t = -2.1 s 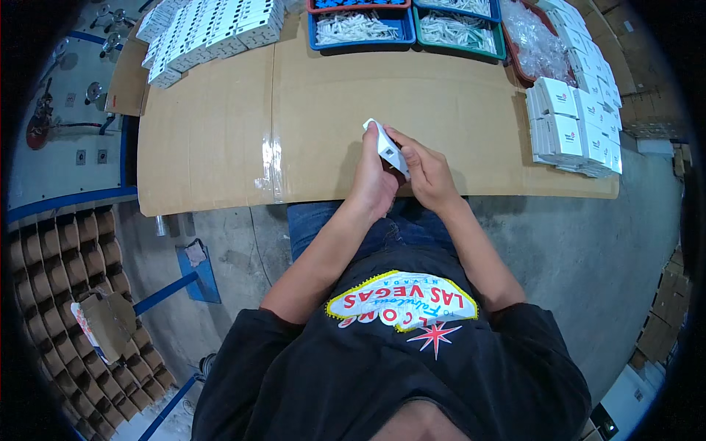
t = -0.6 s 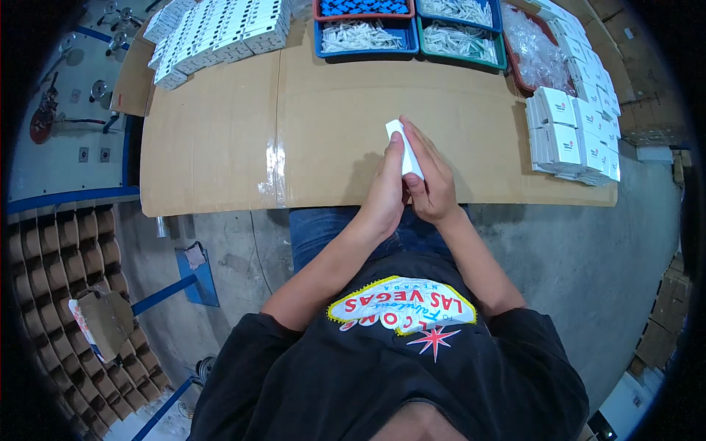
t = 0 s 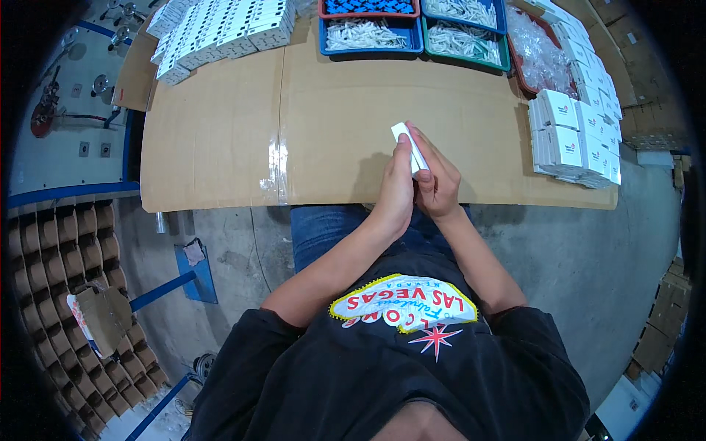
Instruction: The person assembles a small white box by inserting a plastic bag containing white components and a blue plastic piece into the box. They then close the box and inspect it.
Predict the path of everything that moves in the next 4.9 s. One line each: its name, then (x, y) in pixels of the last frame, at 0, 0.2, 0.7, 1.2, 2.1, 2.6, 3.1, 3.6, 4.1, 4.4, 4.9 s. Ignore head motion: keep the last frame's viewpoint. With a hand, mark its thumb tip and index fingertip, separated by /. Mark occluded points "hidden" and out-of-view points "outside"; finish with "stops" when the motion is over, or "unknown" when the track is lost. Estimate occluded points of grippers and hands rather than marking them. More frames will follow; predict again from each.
small white cardboard box: (410, 149) (409, 149) (415, 157) (417, 155) (410, 148) (419, 159) (387, 151) (386, 156) (388, 159) (389, 163) (389, 165)
left hand: (402, 136)/(420, 139) (399, 136)/(420, 139) (409, 144)/(403, 135) (404, 138)/(428, 147) (405, 141)/(410, 132) (426, 184)/(404, 126) (383, 142)/(403, 148) (375, 145)/(399, 151) (371, 138)/(399, 147) (366, 137)/(403, 153) (363, 140)/(404, 156)
right hand: (421, 170)/(415, 130) (423, 168)/(414, 130) (423, 148)/(413, 125) (411, 167)/(415, 134) (430, 158)/(421, 121) (427, 152)/(422, 129) (399, 176)/(398, 145) (400, 172)/(394, 144) (412, 158)/(401, 139) (424, 150)/(413, 156) (417, 155)/(406, 162)

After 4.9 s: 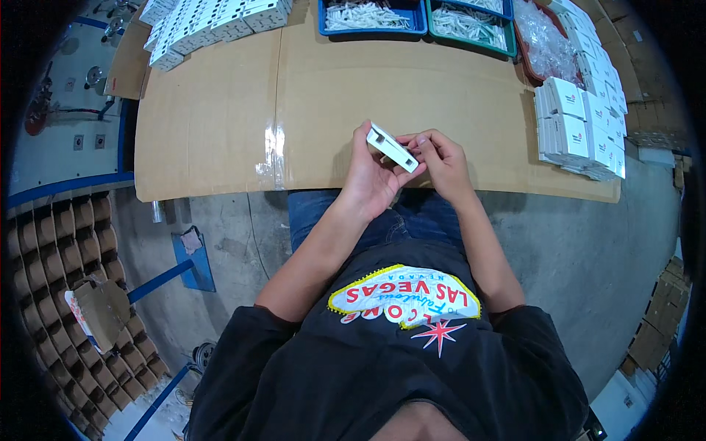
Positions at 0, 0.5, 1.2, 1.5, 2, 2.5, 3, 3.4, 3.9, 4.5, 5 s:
small white cardboard box: (392, 149) (392, 150) (412, 144) (401, 138) (396, 139) (403, 140) (398, 132) (395, 135) (401, 130) (409, 131) (396, 135)
left hand: (365, 122)/(407, 139) (365, 123)/(404, 139) (400, 134)/(389, 110) (391, 125)/(419, 138) (383, 126)/(411, 130) (407, 139)/(392, 112) (390, 125)/(410, 126) (385, 126)/(407, 127) (401, 127)/(399, 117) (422, 164)/(386, 93) (374, 121)/(392, 127)
right hand: (421, 138)/(409, 146) (420, 139)/(410, 147) (422, 135)/(414, 110) (406, 153)/(404, 114) (409, 149)/(402, 114) (423, 137)/(413, 106) (399, 157)/(402, 115) (408, 149)/(402, 116) (419, 149)/(407, 112) (431, 155)/(416, 121) (396, 158)/(399, 128)

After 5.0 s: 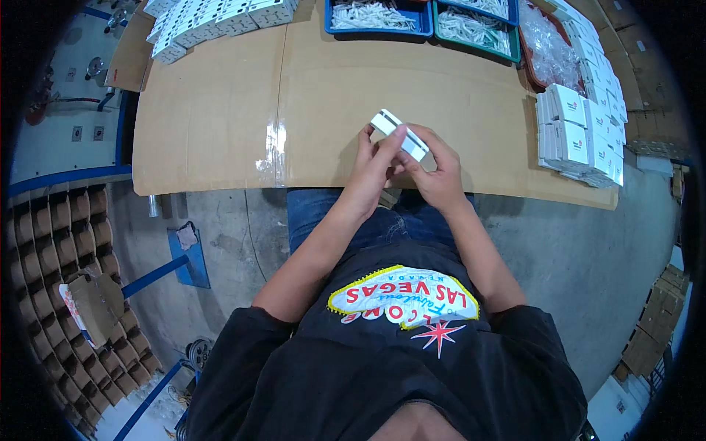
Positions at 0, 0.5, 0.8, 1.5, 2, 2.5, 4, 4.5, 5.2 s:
small white cardboard box: (399, 136) (396, 137) (396, 136) (400, 137) (410, 134) (414, 134) (395, 146) (395, 146) (398, 135)
left hand: (378, 121)/(395, 127) (384, 123)/(406, 136) (389, 126)/(405, 129) (389, 123)/(409, 134) (421, 157)/(381, 102) (423, 173)/(390, 103) (382, 127)/(407, 131) (383, 127)/(409, 128) (403, 153)/(382, 105)
right hand: (398, 159)/(402, 128) (397, 162)/(404, 121) (407, 157)/(407, 118) (420, 150)/(406, 121) (426, 144)/(414, 110) (437, 150)/(421, 115) (398, 165)/(403, 125) (404, 160)/(400, 123) (425, 162)/(414, 127)

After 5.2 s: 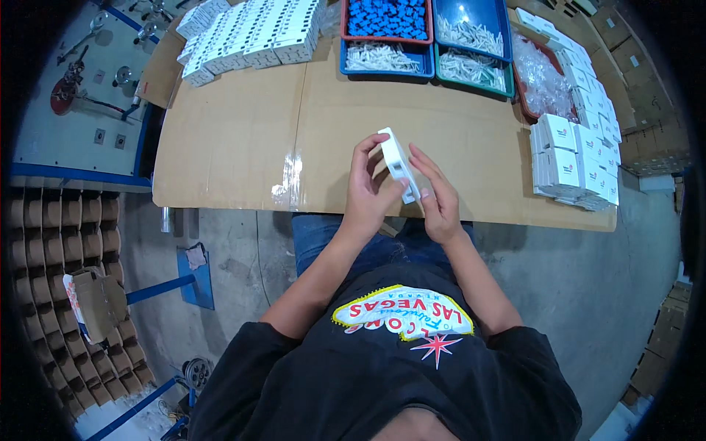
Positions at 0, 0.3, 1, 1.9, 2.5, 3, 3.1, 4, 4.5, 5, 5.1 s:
small white cardboard box: (399, 165) (404, 168) (397, 188) (391, 174) (403, 169) (403, 175) (405, 169) (409, 195) (423, 181) (398, 163) (397, 162)
left hand: (403, 181)/(386, 139) (415, 207)/(387, 150) (363, 168)/(415, 179) (372, 156)/(402, 159) (389, 160)/(414, 170) (390, 163)/(415, 176) (389, 159)/(414, 170) (420, 232)/(401, 155) (405, 191)/(410, 161) (395, 157)/(410, 165) (394, 157)/(410, 165)
right hand: (423, 189)/(413, 159) (426, 188)/(414, 161) (405, 216)/(413, 180) (386, 194)/(386, 158) (392, 182)/(404, 144) (391, 188)/(405, 151) (392, 186)/(408, 146) (426, 224)/(422, 179) (422, 208)/(431, 161) (413, 188)/(412, 156) (413, 188)/(411, 156)

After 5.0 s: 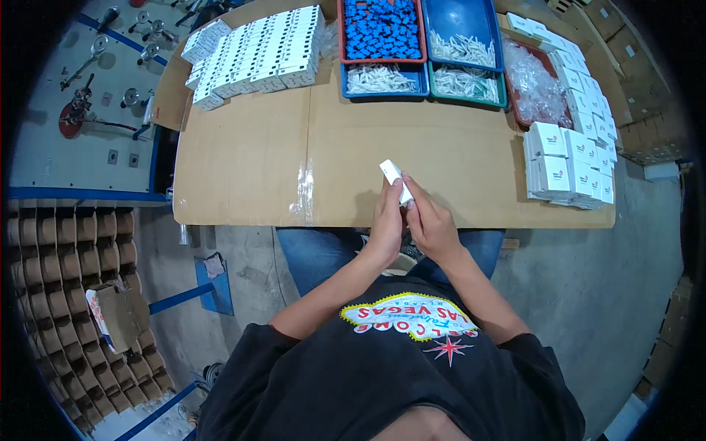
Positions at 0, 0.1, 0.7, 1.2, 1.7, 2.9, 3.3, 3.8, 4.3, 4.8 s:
small white cardboard box: (397, 184) (396, 183) (398, 190) (408, 191) (400, 187) (402, 190) (397, 187) (400, 189) (405, 182) (418, 184)
left hand: (394, 180)/(409, 184) (393, 180)/(408, 184) (395, 195)/(394, 163) (393, 188)/(402, 170) (389, 174)/(415, 182) (384, 173)/(413, 174) (381, 173)/(410, 172) (389, 177)/(414, 178) (412, 194)/(387, 147) (417, 215)/(406, 153)
right hand: (411, 206)/(409, 178) (411, 205)/(408, 178) (423, 190)/(421, 171) (403, 200)/(408, 165) (393, 205)/(406, 161) (394, 219)/(399, 165) (397, 208)/(402, 162) (409, 208)/(402, 164) (431, 181)/(420, 158) (415, 186)/(420, 150)

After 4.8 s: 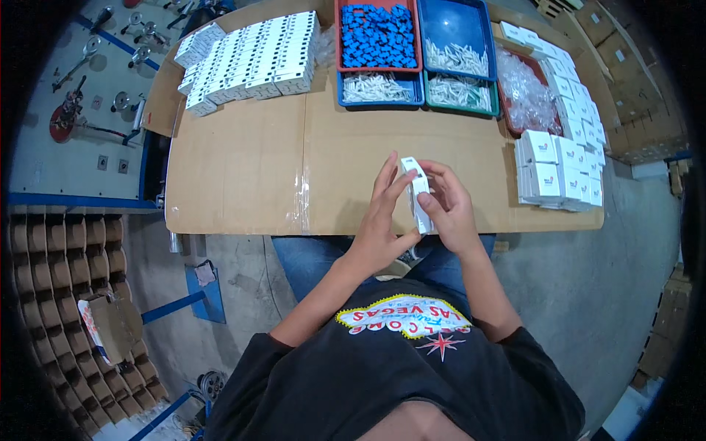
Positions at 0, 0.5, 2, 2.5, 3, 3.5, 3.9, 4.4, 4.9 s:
small white cardboard box: (418, 194) (395, 199) (375, 192) (400, 203) (402, 195) (414, 196) (396, 196) stops
left hand: (416, 224)/(408, 166) (388, 186)/(397, 175) (362, 182)/(387, 177) (394, 199)/(397, 177) (413, 218)/(385, 161) (383, 200)/(387, 172) (379, 184)/(405, 182) (380, 192)/(401, 182) (384, 196)/(404, 192)
right hand: (416, 196)/(419, 161) (397, 233)/(398, 172) (395, 209)/(389, 183) (415, 196)/(406, 175) (421, 189)/(416, 172) (412, 202)/(412, 169) (391, 226)/(398, 178) (399, 231)/(405, 173) (404, 230)/(406, 177)

